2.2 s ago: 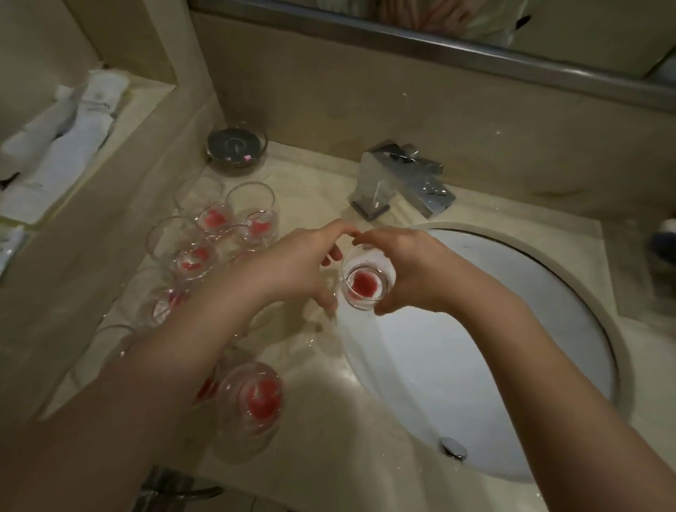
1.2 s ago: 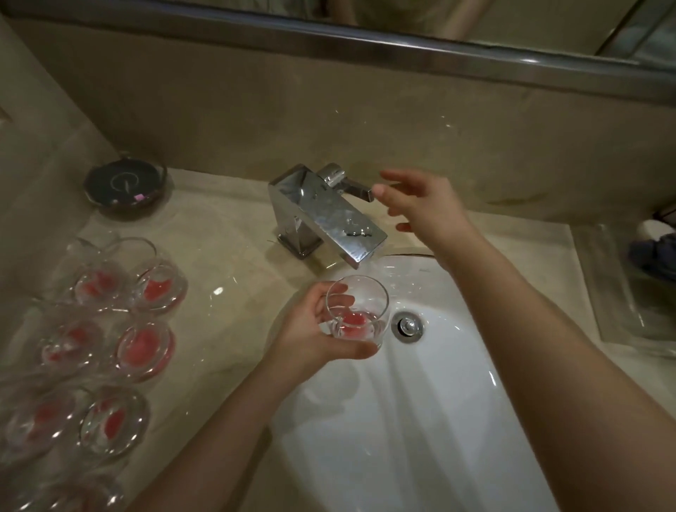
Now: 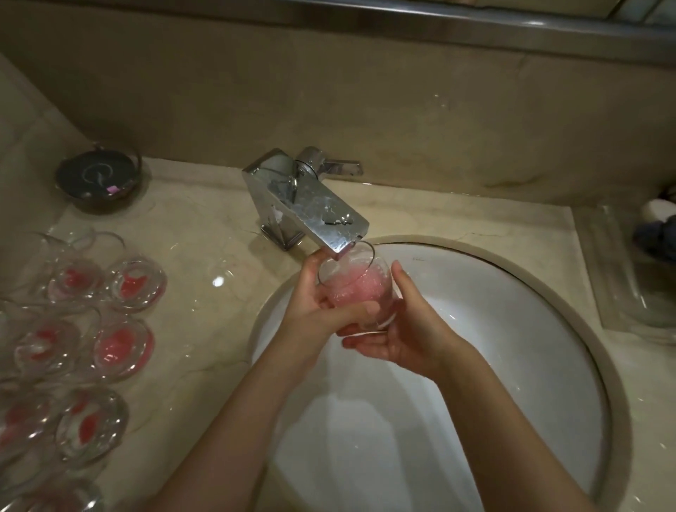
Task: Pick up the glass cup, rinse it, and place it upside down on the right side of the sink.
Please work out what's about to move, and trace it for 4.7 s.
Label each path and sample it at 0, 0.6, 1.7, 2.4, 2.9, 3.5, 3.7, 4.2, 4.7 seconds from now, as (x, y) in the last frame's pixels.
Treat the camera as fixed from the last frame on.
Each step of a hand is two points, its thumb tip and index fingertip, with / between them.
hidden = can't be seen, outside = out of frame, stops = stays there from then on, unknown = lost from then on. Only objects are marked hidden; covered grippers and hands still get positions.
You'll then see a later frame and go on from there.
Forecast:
clear glass cup: (357, 285) (362, 289) (365, 287) (362, 276) (361, 292) (354, 293) (347, 297) (342, 292) (347, 288)
left hand: (379, 316)/(350, 248) (364, 274)/(379, 279) (366, 286)/(374, 275) (366, 281)/(371, 266) (376, 278)/(376, 274) (360, 259)/(347, 255) (350, 263)/(343, 262) (330, 266)/(332, 254) (343, 267)/(337, 253)
right hand: (386, 265)/(339, 311) (365, 313)/(383, 265) (385, 259)/(364, 282) (383, 257)/(362, 256) (379, 262)/(361, 266) (366, 276)/(351, 276) (360, 276)/(358, 280) (344, 258)/(337, 267) (359, 256)/(328, 272)

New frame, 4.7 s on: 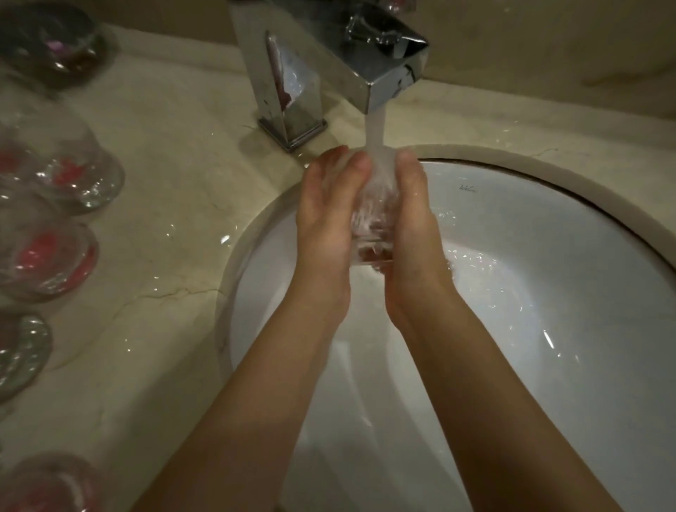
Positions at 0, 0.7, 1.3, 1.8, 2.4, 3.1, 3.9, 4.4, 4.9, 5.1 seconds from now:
clear glass cup: (372, 206) (379, 213) (368, 214) (363, 195) (353, 222) (429, 309) outside outside outside outside
chrome faucet handle: outside outside outside outside outside (371, 3) stops
left hand: (369, 167)/(360, 160) (361, 153)/(363, 167) (400, 188)/(381, 189) (420, 204)/(361, 145) (410, 242)/(349, 177) (446, 256)/(449, 314) outside outside outside outside
right hand: (395, 152)/(345, 181) (363, 165)/(352, 202) (398, 158)/(348, 194) outside (371, 32)/(391, 10) (447, 278)/(425, 304) outside outside outside outside

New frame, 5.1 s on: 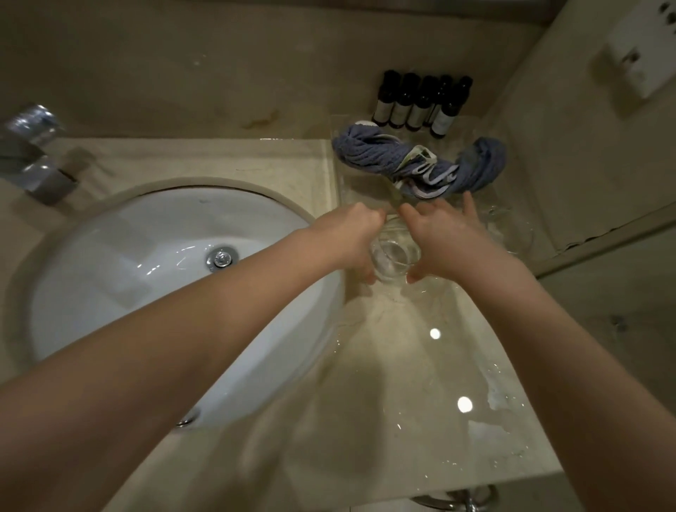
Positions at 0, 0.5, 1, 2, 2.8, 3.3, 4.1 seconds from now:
clear glass cup: outside outside outside (14, 313) (111, 240) (131, 233) (157, 221)
chrome faucet handle: (38, 123) (38, 123) (38, 123) (38, 123) (38, 123) (52, 117) (53, 115)
left hand: (371, 281)/(377, 225) (26, 335)/(53, 267) outside outside (63, 248)/(55, 211) (100, 238)/(67, 203) (99, 222)/(98, 200)
right hand: (407, 278)/(401, 212) (159, 290)/(124, 233) outside outside (54, 117)/(67, 108) (69, 118)/(66, 106) (135, 189)/(133, 221)

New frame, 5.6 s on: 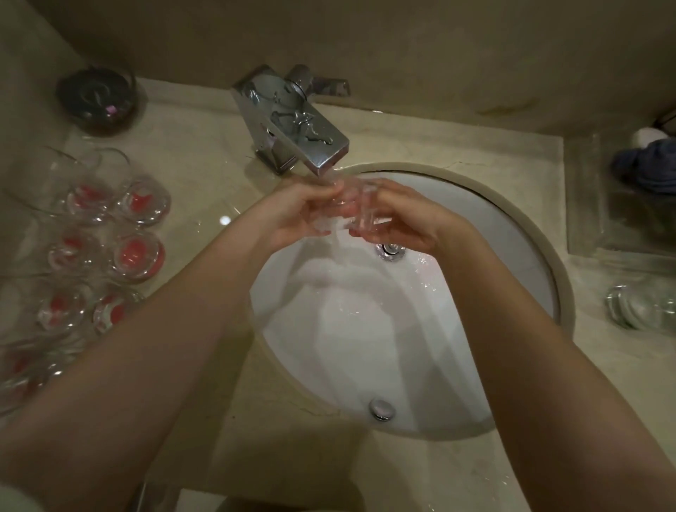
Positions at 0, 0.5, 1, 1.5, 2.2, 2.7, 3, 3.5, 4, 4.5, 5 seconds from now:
clear glass cup: (346, 208) (356, 203) (353, 206) (356, 205) (348, 210) (357, 200) (352, 209) (338, 209) (339, 214) (339, 216) (330, 217)
left hand: (351, 195)/(355, 187) (362, 214)/(367, 193) (362, 213)/(369, 201) (365, 201)/(369, 192) (360, 196)/(365, 203) (373, 197)/(380, 200) (361, 209)/(368, 207) (357, 198)/(360, 197) (353, 196)/(358, 197) (354, 208)/(355, 211) (349, 212)/(351, 217)
right hand: (359, 199)/(348, 192) (361, 183)/(347, 187) (364, 173)/(350, 203) (371, 185)/(355, 194) (374, 181)/(364, 207) (381, 179)/(371, 200) (374, 180)/(355, 199) (359, 185)/(355, 193) (354, 186)/(349, 208) (366, 98)/(363, 97) (317, 92)/(336, 83)

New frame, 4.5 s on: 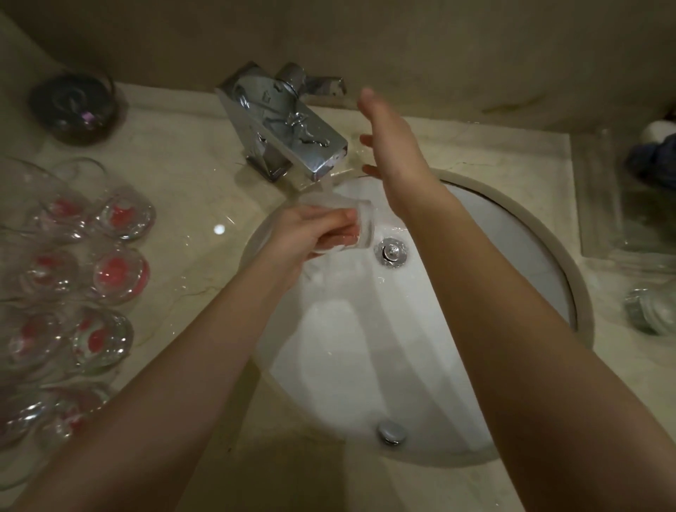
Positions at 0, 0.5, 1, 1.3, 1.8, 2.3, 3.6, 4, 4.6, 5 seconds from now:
clear glass cup: (338, 224) (325, 228) (321, 235) (325, 252) (351, 311) (559, 428) outside outside outside hidden
left hand: (354, 214)/(355, 217) (349, 219)/(351, 225) (347, 223)/(349, 231) (353, 234)/(346, 244) (378, 286)/(345, 237) (525, 424)/(514, 292) outside outside (502, 408)/(518, 326) (152, 420)/(176, 330)
right hand: (364, 96)/(359, 96) (311, 89)/(331, 80) (337, 96)/(337, 93) (348, 215)/(335, 236) (382, 266)/(356, 278) (482, 362)/(520, 304) outside outside (606, 427)/(589, 337) (241, 412)/(221, 328)

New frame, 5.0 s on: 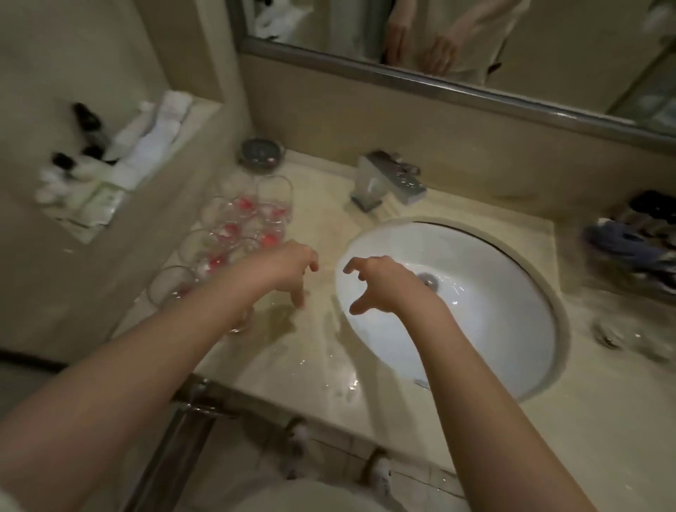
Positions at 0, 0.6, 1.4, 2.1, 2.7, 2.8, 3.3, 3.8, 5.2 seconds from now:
clear glass cup: (237, 320) (238, 310) (307, 298) (390, 247) (398, 236) (398, 236) (399, 236) (405, 242) (404, 241)
left hand: (300, 307)/(314, 268) (242, 316)/(254, 276) (311, 321)/(301, 270) (403, 259)/(397, 223) (413, 243)/(403, 216) (414, 244)/(403, 216) (417, 238)/(404, 218) (414, 237)/(407, 219) (410, 227)/(410, 233)
right hand: (352, 310)/(344, 268) (260, 322)/(251, 277) (317, 311)/(312, 285) (431, 188)/(431, 178) (415, 168)/(411, 162) (416, 167)/(411, 161) (420, 179)/(419, 177) (422, 227)/(403, 240) (418, 213)/(403, 225)

